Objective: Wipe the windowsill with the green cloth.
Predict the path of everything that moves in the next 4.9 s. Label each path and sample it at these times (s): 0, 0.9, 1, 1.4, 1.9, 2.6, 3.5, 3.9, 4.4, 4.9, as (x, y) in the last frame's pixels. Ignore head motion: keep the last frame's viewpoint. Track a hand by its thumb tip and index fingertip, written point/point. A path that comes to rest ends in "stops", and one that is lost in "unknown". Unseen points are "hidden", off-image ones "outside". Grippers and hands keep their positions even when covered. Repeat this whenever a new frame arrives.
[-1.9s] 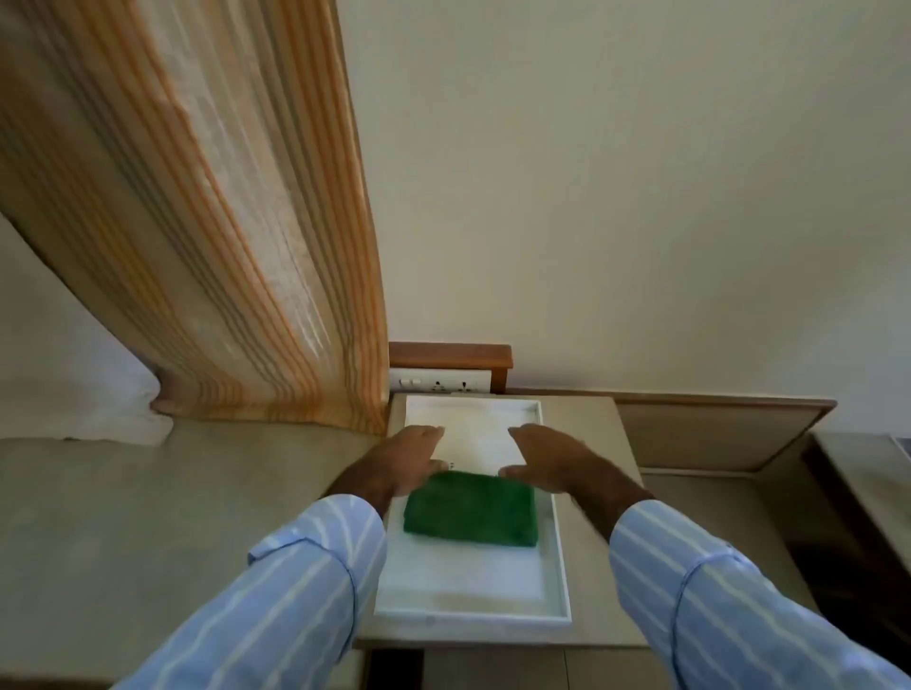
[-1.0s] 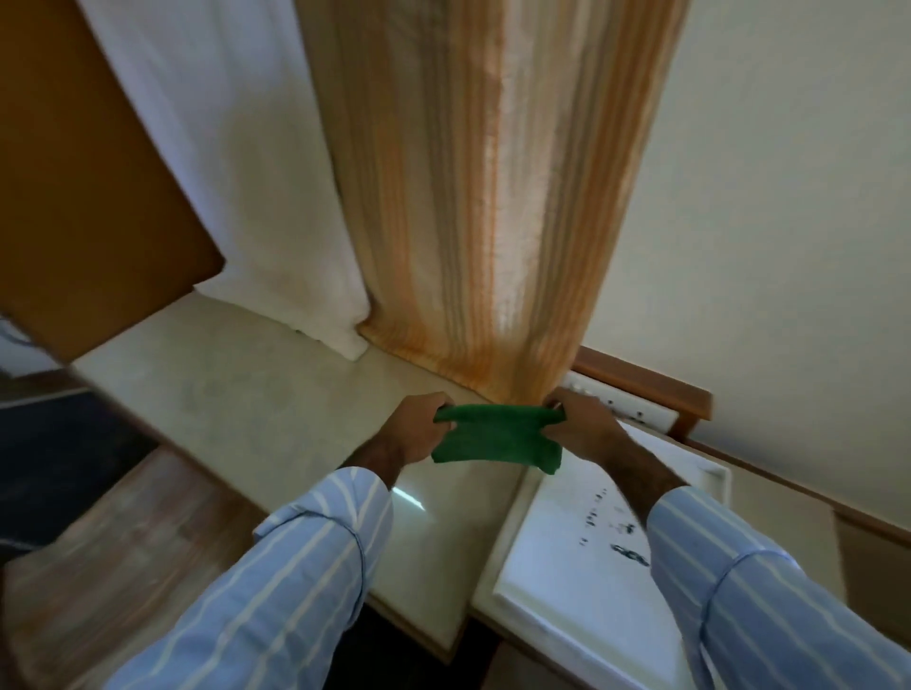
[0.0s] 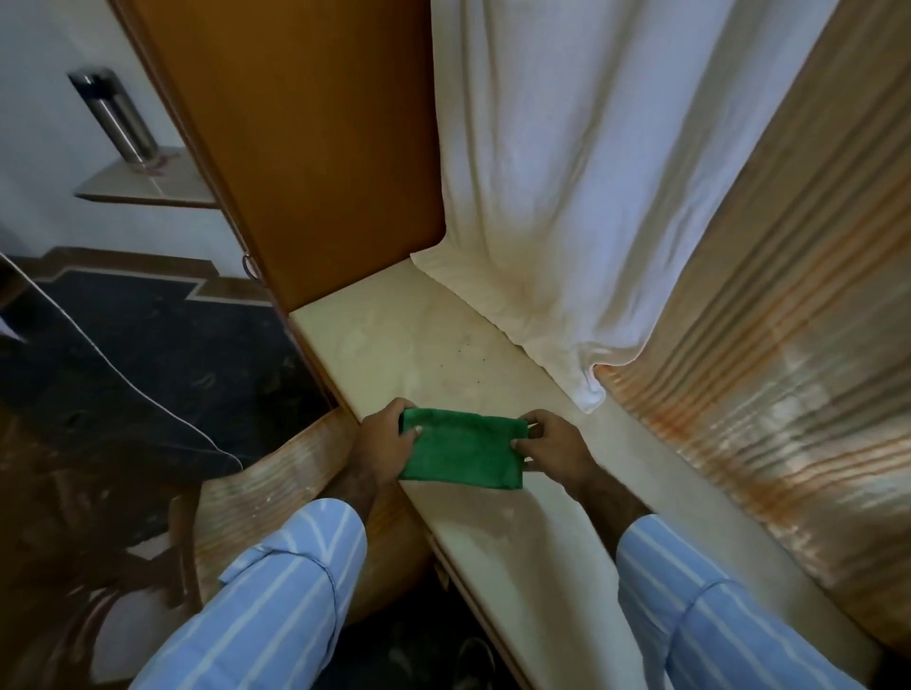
folded green cloth: (463, 448) (422, 388) (420, 389) (450, 346) (449, 351) (477, 351) (438, 359) (441, 369) (444, 384) (375, 408)
left hand: (418, 428)/(416, 420) (433, 408)/(429, 388) (433, 416)/(427, 392) (456, 370)/(459, 347) (453, 378)/(458, 353) (485, 379)/(485, 353) (445, 388)/(444, 360) (455, 397)/(447, 369) (418, 378)/(395, 359) (357, 415)/(344, 402)
right hand: (520, 449)/(518, 432) (506, 419)/(519, 404) (512, 423)/(524, 401) (510, 421)/(524, 395) (510, 420)/(524, 395) (513, 417)/(524, 395) (515, 418)/(526, 393) (497, 412)/(516, 388) (475, 392)/(488, 392) (405, 408)/(423, 383)

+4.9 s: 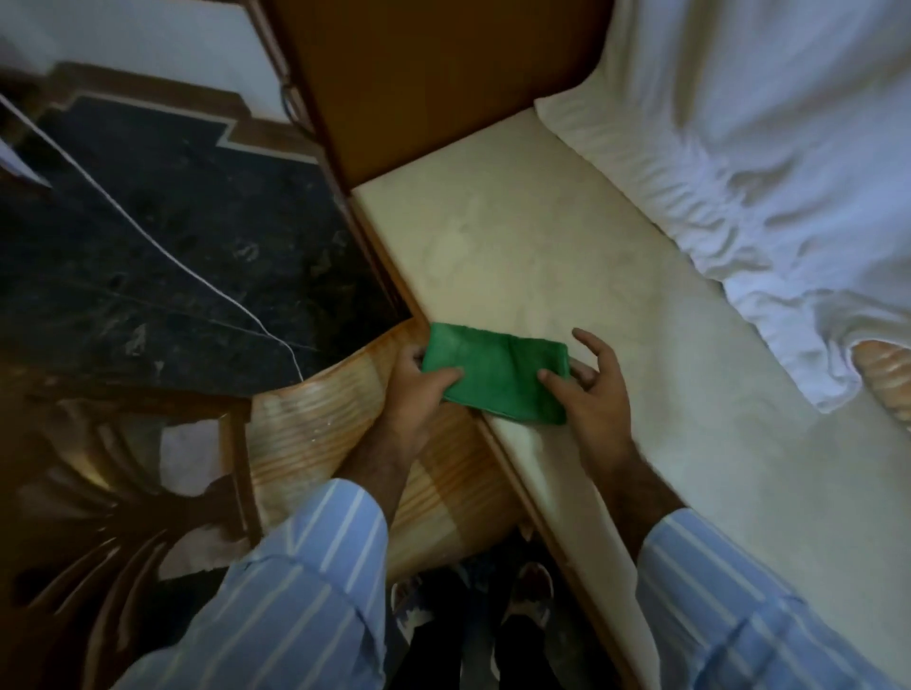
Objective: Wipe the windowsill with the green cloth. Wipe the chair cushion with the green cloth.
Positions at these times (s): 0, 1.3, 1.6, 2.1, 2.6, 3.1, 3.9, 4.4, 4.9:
folded green cloth: (495, 373) (305, 408) (308, 407) (315, 422) (367, 542) (290, 417) (304, 395) (389, 498) (345, 487)
left hand: (462, 374)/(442, 349) (279, 425)/(262, 398) (320, 430)/(304, 400) (316, 437)/(316, 415) (359, 558)/(367, 532) (280, 436)/(282, 412) (312, 424)/(311, 423) (383, 522)/(396, 489) (324, 515)/(325, 494)
right hand: (541, 376)/(570, 337) (360, 378)/(366, 368) (387, 385)/(386, 361) (384, 389)/(378, 365) (382, 390)/(379, 366) (408, 402)/(413, 373) stops

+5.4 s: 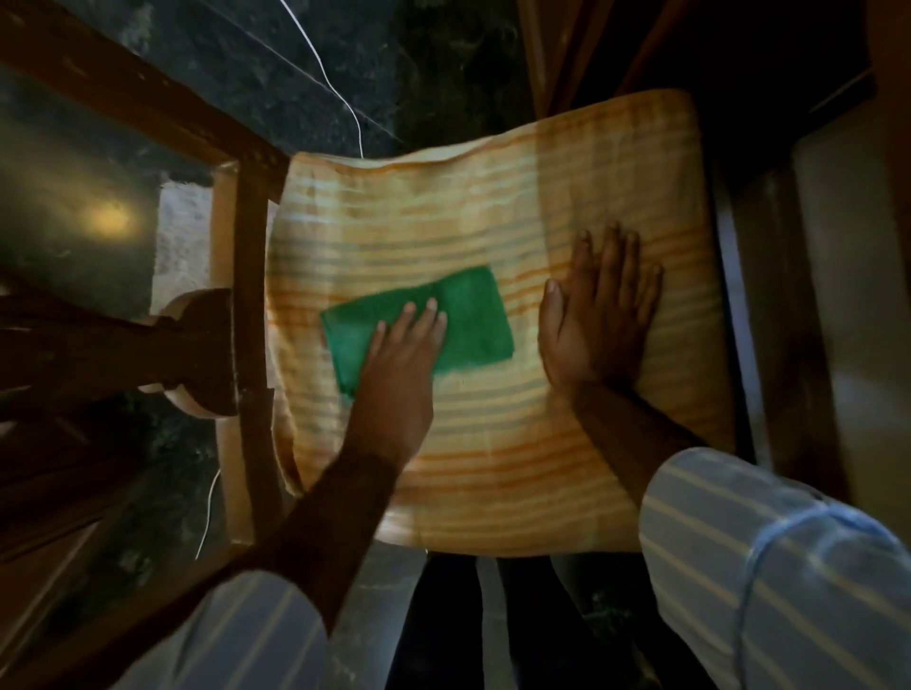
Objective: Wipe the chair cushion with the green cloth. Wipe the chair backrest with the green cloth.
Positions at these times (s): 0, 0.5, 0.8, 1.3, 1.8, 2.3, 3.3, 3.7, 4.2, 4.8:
left hand: (418, 374)/(435, 311) (371, 344)/(331, 329) (359, 341)/(346, 332) unknown
right hand: (556, 280)/(595, 231) (446, 315)/(478, 300) (449, 318)/(457, 315) outside unknown

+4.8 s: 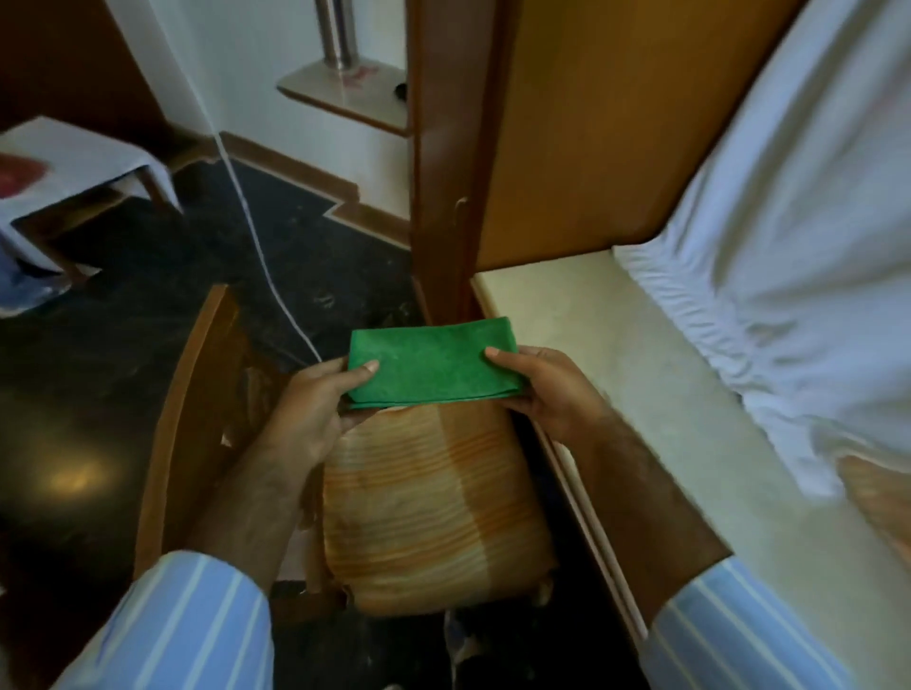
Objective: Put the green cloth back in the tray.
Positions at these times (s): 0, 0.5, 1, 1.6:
folded green cloth: (433, 363) (708, 480) outside outside
left hand: (376, 369)/(379, 359) (623, 438)/(629, 441) outside outside
right hand: (488, 355)/(478, 357) (811, 509)/(793, 511) outside outside

